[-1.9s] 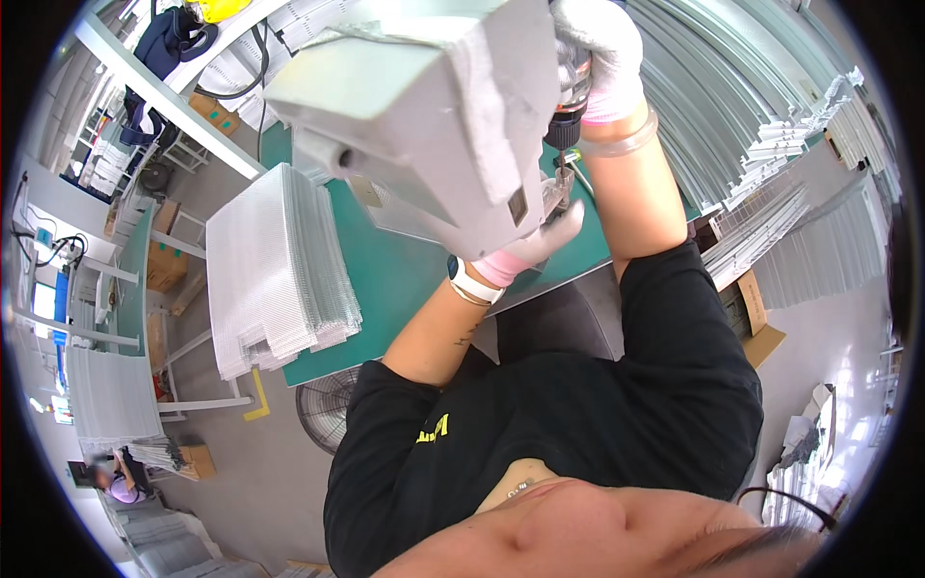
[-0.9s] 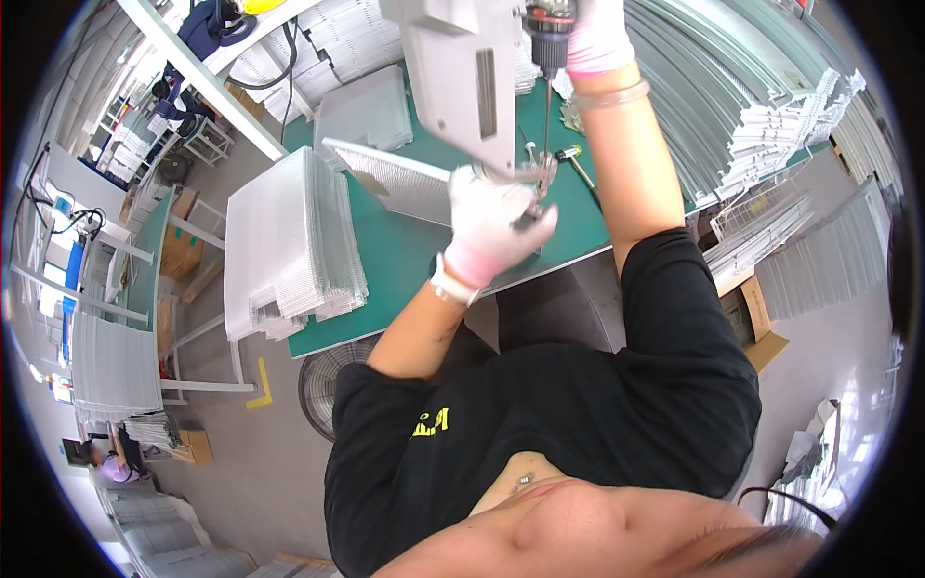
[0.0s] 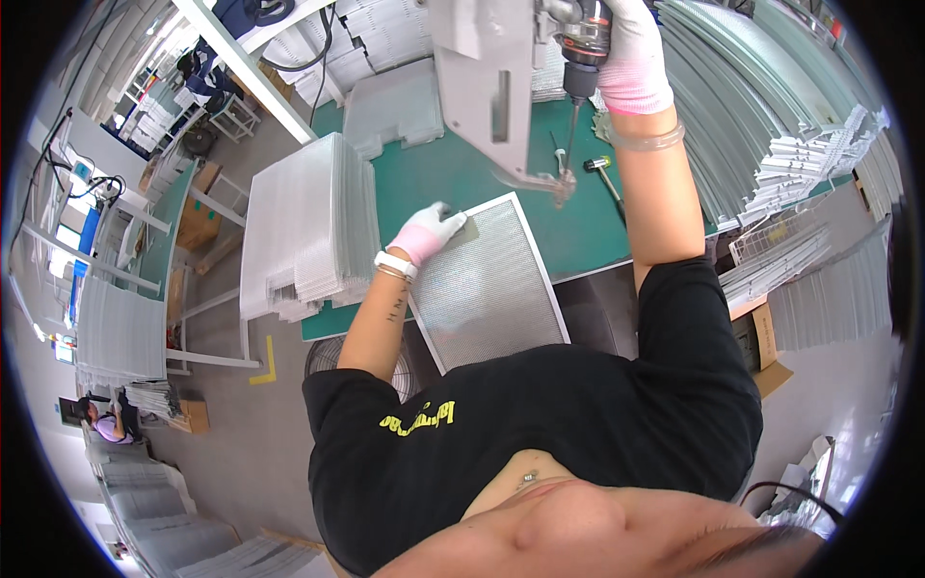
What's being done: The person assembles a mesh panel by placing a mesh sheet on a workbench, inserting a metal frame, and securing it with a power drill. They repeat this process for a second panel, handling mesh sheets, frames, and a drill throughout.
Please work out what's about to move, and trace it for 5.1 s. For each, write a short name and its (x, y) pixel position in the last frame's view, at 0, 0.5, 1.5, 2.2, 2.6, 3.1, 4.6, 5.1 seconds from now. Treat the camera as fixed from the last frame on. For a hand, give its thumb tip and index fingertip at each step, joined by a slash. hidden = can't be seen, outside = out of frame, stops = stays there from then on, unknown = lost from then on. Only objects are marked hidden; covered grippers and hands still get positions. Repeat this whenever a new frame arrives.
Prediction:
power drill with grey screw feeder: (549, 46) (553, 87) (541, 172) (540, 159) hidden hidden hidden hidden
framed mesh filter panel: (487, 293) (509, 304) (543, 325) (547, 320) (490, 256) (485, 224) hidden hidden
notched silver mesh sheet: (289, 224) (289, 224) (289, 224) (289, 224) (289, 224) (289, 224) (289, 224) (302, 194)
left hand: (460, 220)/(444, 208) (507, 295)/(491, 284) (529, 318)/(524, 296) (530, 314)/(522, 292) (461, 186)/(441, 184) (481, 132)/(457, 119) (291, 263)/(274, 253) (308, 272)/(282, 255)
right hand: outside outside (513, 156)/(464, 105) (571, 123)/(497, 102) unknown

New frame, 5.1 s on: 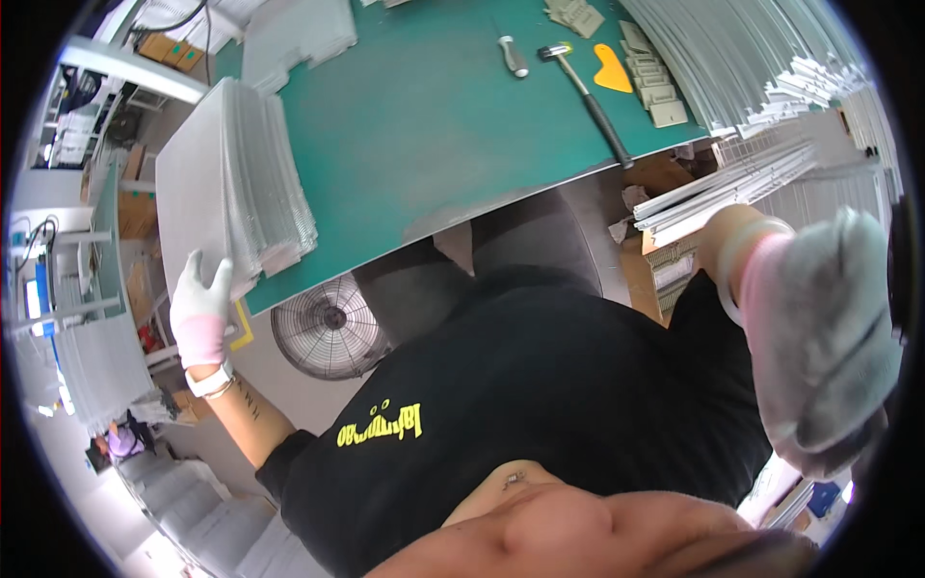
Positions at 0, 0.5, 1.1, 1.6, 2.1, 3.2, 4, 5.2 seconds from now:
notched silver mesh sheet: (192, 181) (191, 216) (308, 133) (408, 157) (405, 159) hidden hidden hidden
fine notched mesh sheet: (296, 36) (296, 36) (296, 36) (296, 36) (283, 39) (375, 140) stops
left hand: (225, 265)/(197, 253) (222, 270)/(196, 270) (378, 299)/(303, 257) (397, 196)/(362, 163) unknown
right hand: (823, 424)/(806, 438) (821, 443)/(811, 466) (504, 120)/(505, 68) (390, 104)/(379, 80) (308, 26)/(305, 2) (469, 144)/(457, 114) (469, 154)/(465, 127) outside

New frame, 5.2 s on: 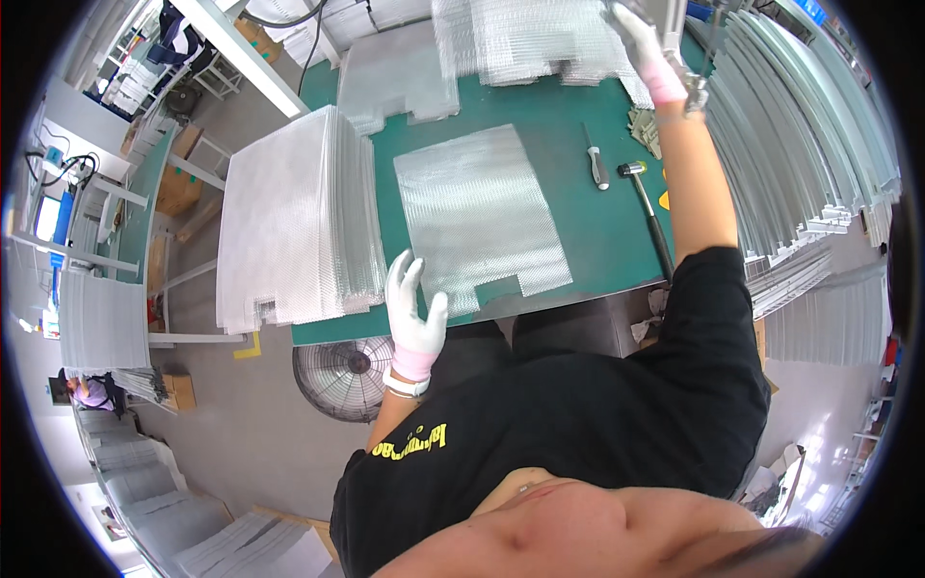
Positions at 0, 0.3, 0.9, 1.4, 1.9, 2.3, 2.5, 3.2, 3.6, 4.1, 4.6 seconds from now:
notched silver mesh sheet: (528, 32) (453, 175) (472, 218) (469, 218) (449, 217) (449, 217) (449, 217) (449, 217) (449, 217) hidden hidden
fine notched mesh sheet: (397, 75) (397, 75) (397, 75) (397, 75) (391, 72) (391, 70) (386, 71) (373, 62) (457, 199) (469, 214) (473, 213)
left hand: (446, 297)/(415, 260) (428, 287)/(404, 253) (450, 290)/(417, 269) (446, 294)/(409, 268) (453, 296)/(445, 267) (455, 294)/(446, 266) (455, 292)/(445, 264) (455, 291)/(445, 262) (425, 288)/(387, 259) (454, 290)/(418, 266) (453, 293)/(411, 266)
right hand: (601, 4)/outside (563, 226)/(569, 186) (549, 250)/(550, 218) (552, 250)/(552, 225) (430, 90)/(441, 79) (431, 90)/(441, 75) (431, 89)/(440, 72) (445, 0)/outside (561, 261)/(568, 218) (554, 265)/(553, 225) (551, 268)/(551, 232)

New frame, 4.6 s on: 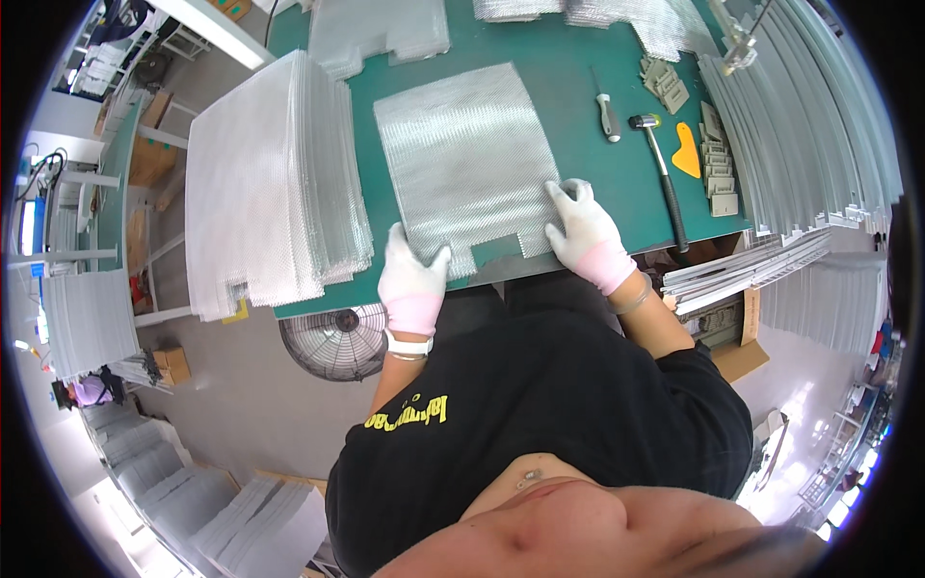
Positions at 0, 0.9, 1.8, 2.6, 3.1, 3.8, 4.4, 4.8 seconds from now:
notched silver mesh sheet: hidden (652, 8) (675, 7) (685, 3) (461, 84) (459, 163) (462, 165) (479, 192)
left hand: (444, 252)/(396, 224) (436, 269)/(407, 231) (535, 174)/(550, 168) (522, 181)/(536, 173) (471, 195)/(461, 160) (450, 239)/(399, 199) (449, 236)/(400, 198) (456, 266)/(441, 226)
right hand: (552, 225)/(552, 185) outside (693, 3)/(710, 1) (699, 19)/(713, 8) (568, 224)/(609, 172) (551, 205)/(560, 156) (548, 208)/(550, 177) (662, 95)/(670, 76)

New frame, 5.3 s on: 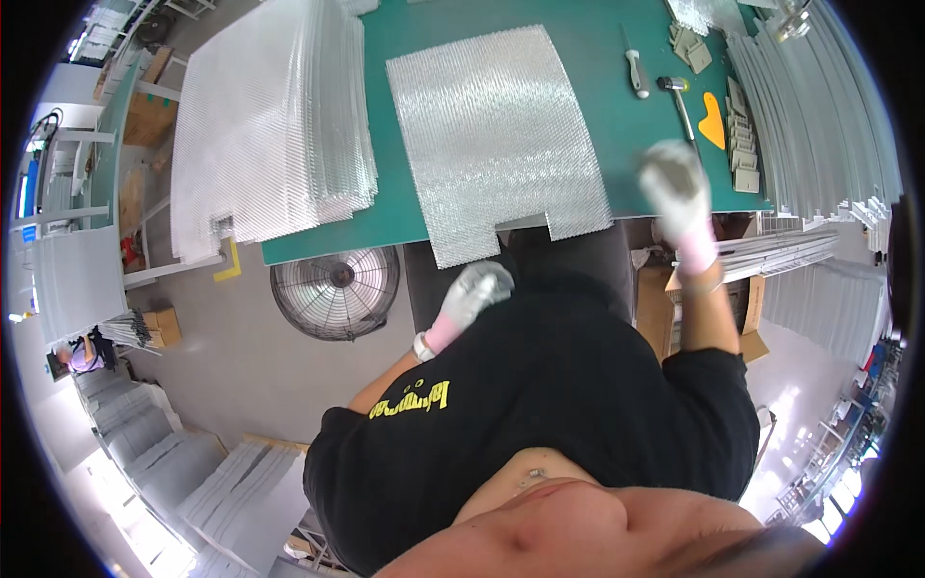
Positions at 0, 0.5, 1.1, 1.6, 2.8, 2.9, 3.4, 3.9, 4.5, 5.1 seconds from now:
notched silver mesh sheet: (496, 140) (495, 157) (497, 156) (506, 147) (506, 150) (507, 148) (505, 142) (514, 164) (516, 173) (518, 172)
grey-green plastic latch: (665, 176) (549, 277) (523, 309) (506, 280) (528, 257) (528, 251) (529, 246) (568, 245) (576, 256) (582, 245)
left hand: (487, 273)/(504, 275) (483, 265)/(490, 250) (409, 239)/(422, 239) (460, 245)/(463, 234) (512, 250)/(523, 257) (509, 249)/(523, 251) (524, 287)/(532, 275) (560, 221)/(570, 175) (563, 234)/(571, 191) (559, 238)/(581, 224)
right hand: (643, 173)/(652, 156) (549, 287)/(548, 273) (520, 320)/(520, 307) (507, 290)/(506, 273) (563, 229)/(555, 244) (562, 231)/(554, 242) (539, 255)/(518, 258) (580, 228)/(560, 232) (575, 234)/(563, 235) (591, 312)/(575, 300)

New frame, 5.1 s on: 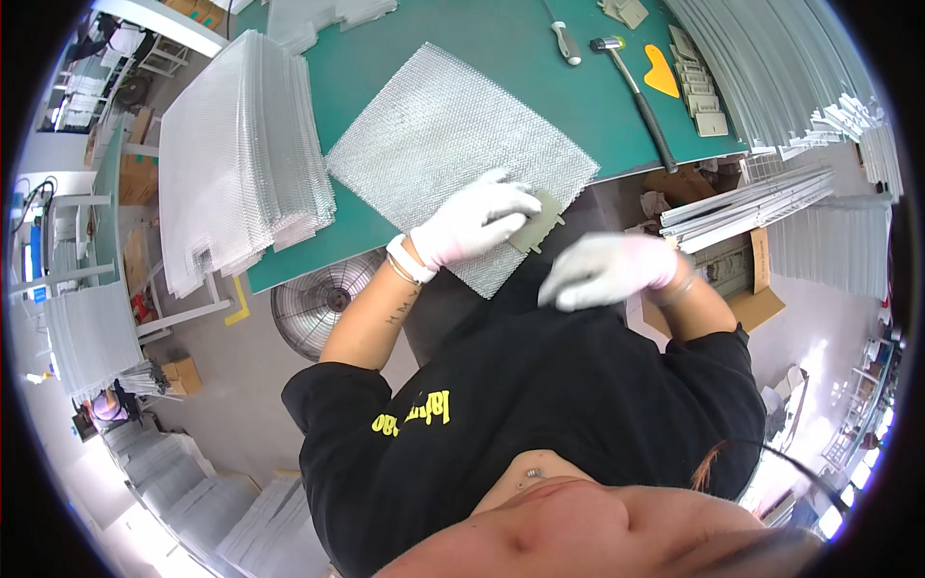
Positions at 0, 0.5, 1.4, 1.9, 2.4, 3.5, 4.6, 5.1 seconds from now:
notched silver mesh sheet: (460, 163) (470, 166) (481, 134) (467, 100) (467, 100) (467, 100) (465, 73) (471, 75)
grey-green plastic latch: (535, 221) (534, 240) (502, 198) (483, 175) (483, 175) (483, 175) (468, 132) (471, 131)
bendable metal frame strip: hidden hidden hidden (748, 229) (672, 215) (580, 217) (590, 221) (592, 233)
left hand: (516, 221)/(537, 203) (361, 188)/(358, 169) (509, 239)/(524, 192) (558, 255)/(573, 227) (479, 236)/(519, 222) (486, 228)/(458, 201) (543, 110)/(559, 110) (553, 115)/(560, 106)
right hand: (558, 289)/(544, 280) (538, 140)/(551, 115) (699, 207)/(716, 197) (712, 224)/(704, 229) (722, 207)/(708, 196) (561, 93)/(551, 100) (587, 172)/(578, 136) (590, 184)/(579, 145)

